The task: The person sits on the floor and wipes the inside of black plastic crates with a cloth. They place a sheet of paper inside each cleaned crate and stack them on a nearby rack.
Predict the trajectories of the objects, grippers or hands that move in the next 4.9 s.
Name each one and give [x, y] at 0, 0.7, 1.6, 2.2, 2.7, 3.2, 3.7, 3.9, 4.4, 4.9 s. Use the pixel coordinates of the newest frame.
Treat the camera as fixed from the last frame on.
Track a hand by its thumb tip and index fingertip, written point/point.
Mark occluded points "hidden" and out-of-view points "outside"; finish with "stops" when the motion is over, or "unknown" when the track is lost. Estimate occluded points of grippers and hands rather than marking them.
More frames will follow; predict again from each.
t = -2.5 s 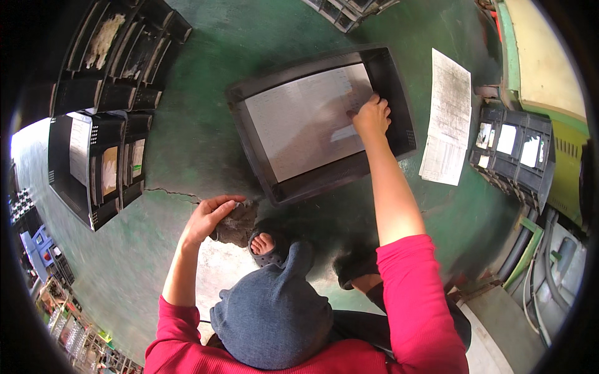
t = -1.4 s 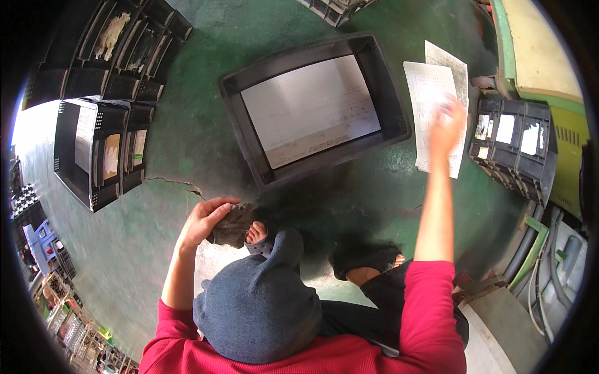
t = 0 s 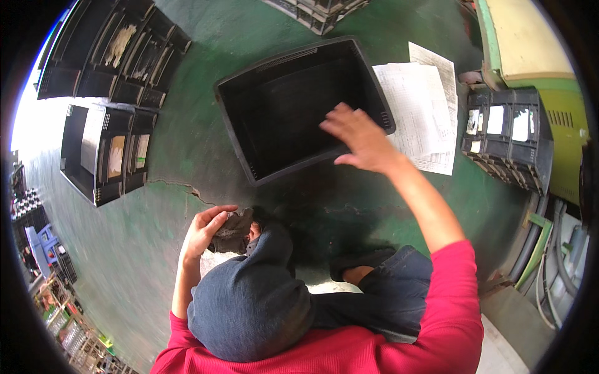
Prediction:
black plastic crate: [303, 109] [293, 105] [316, 113] [299, 80] [263, 73] [247, 88] [243, 88] [246, 89] [248, 104] [231, 94]
gray-brown cloth: [233, 231] [232, 237] [204, 225] [107, 131] [158, 146] [149, 160] [147, 160] [151, 162] [144, 164] [134, 132]
white handwritten label: hidden [265, 75] [265, 75] [265, 75] [265, 75] [265, 75] [240, 84] [237, 86] [239, 106] [226, 98]
left hand: [225, 214]/[235, 210] [233, 217]/[239, 214] [176, 208]/[192, 210] [111, 68]/[135, 33] [224, 109]/[205, 100] [207, 123]/[205, 109] [200, 117]/[203, 108] [202, 118]/[202, 111] [195, 125]/[209, 81] [221, 49]/outside
right hand: [341, 151]/[329, 124] [273, 202]/[269, 180] [379, 112]/[350, 120] [234, 107]/[235, 97] [195, 231]/[197, 224] [301, 54]/[300, 37] [288, 44]/[294, 39] [294, 42]/[294, 35] [302, 80]/[310, 63] [293, 64]/[290, 51]

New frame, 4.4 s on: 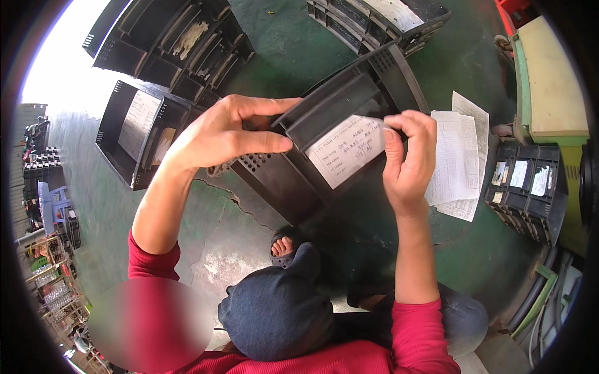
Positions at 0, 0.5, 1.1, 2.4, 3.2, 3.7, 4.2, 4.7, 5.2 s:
black plastic crate: [323, 136] [316, 128] [315, 132] [311, 127] [283, 133] [314, 145] [344, 152] stops
gray-brown cloth: [220, 168] [217, 136] [215, 97] hidden hidden hidden [370, 160] [329, 143] [349, 131]
white handwritten label: [345, 150] [337, 140] [314, 152] [347, 161] [348, 152] [463, 215] [458, 231] [448, 242] [448, 242]
left hand: [284, 148]/[296, 107] [329, 91]/[334, 42] [335, 95]/[347, 67] [324, 74]/[322, 46] [288, 93]/[256, 94] [388, 158]/[373, 150] [391, 116]/[383, 130] [314, 96]/[328, 106] [280, 151]/[266, 132]
right hand: [380, 130]/[390, 119] [374, 114]/[375, 103] [365, 153]/[363, 149] [350, 159]/[360, 143] [350, 160]/[353, 158] [465, 210]/[465, 212] [468, 227]/[468, 226] [461, 235]/[466, 232] [354, 150]/[359, 142]

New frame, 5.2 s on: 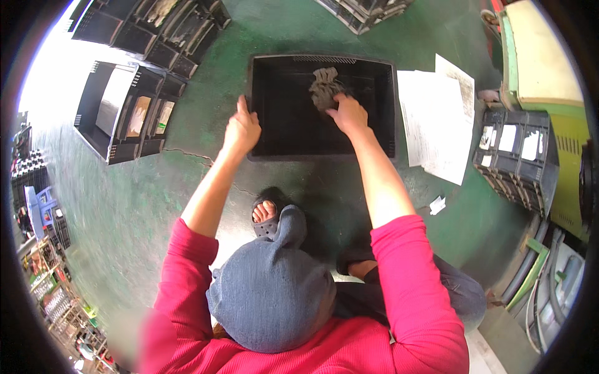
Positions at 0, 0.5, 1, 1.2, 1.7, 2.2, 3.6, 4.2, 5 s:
black plastic crate: [321, 107] [318, 106] [326, 109] [322, 109] [324, 114] [328, 115] [337, 111] [343, 112] [339, 117]
gray-brown cloth: [326, 89] [340, 71] [283, 90] [357, 95] [335, 92] [326, 138] [291, 101] [264, 73] [397, 73]
left hand: [254, 112]/[240, 95] [257, 98]/[240, 84] [256, 92]/[245, 80] [253, 96]/[243, 84] [253, 96]/[245, 84] [258, 92]/[250, 79] [266, 86]/[260, 77] [245, 88]/[271, 83] [271, 87]/[262, 82]
right hand: [332, 107]/[337, 100] [373, 57]/[375, 56] [268, 112]/[269, 93] [352, 103]/[354, 86] [349, 108]/[347, 103] [331, 150]/[329, 148] [297, 108]/[295, 100] [262, 81]/[266, 74] [395, 70]/[397, 66]

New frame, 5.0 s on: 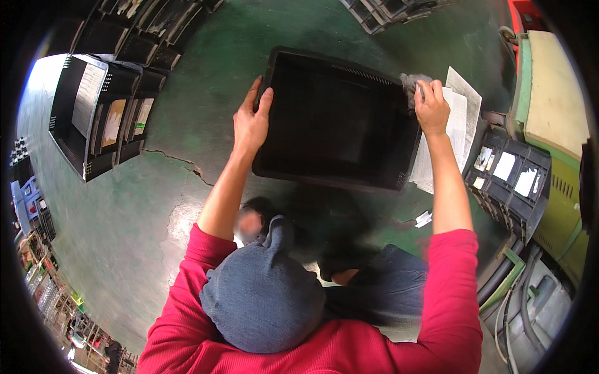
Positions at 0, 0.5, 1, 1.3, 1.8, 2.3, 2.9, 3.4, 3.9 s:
black plastic crate: [339, 120] [332, 123] [333, 117] [335, 114] [324, 109] [324, 109] [324, 109] [324, 109] [339, 109]
gray-brown cloth: [414, 89] [394, 189] [292, 161] [393, 187] [309, 216] [284, 219] [277, 226] [259, 226] [242, 226]
white paper sheet: [447, 136] [447, 136] [447, 136] [447, 136] [447, 136] [442, 139] [461, 133] [406, 170] [341, 120]
left hand: [269, 89]/[258, 79] [269, 85]/[253, 74] [270, 85]/[258, 72] [282, 85]/[259, 63] [317, 198]/[323, 187] [286, 197]/[295, 188] [278, 206]/[289, 194] [253, 208]/[273, 196] [234, 207]/[255, 194]
right hand: [412, 85]/[415, 81] [397, 196]/[399, 189] [292, 178]/[295, 175] [398, 185]/[403, 184] [429, 148]/[449, 142] [400, 155]/[409, 146] [475, 150]/[476, 152] [440, 151]/[436, 140] [382, 79]/[385, 69]

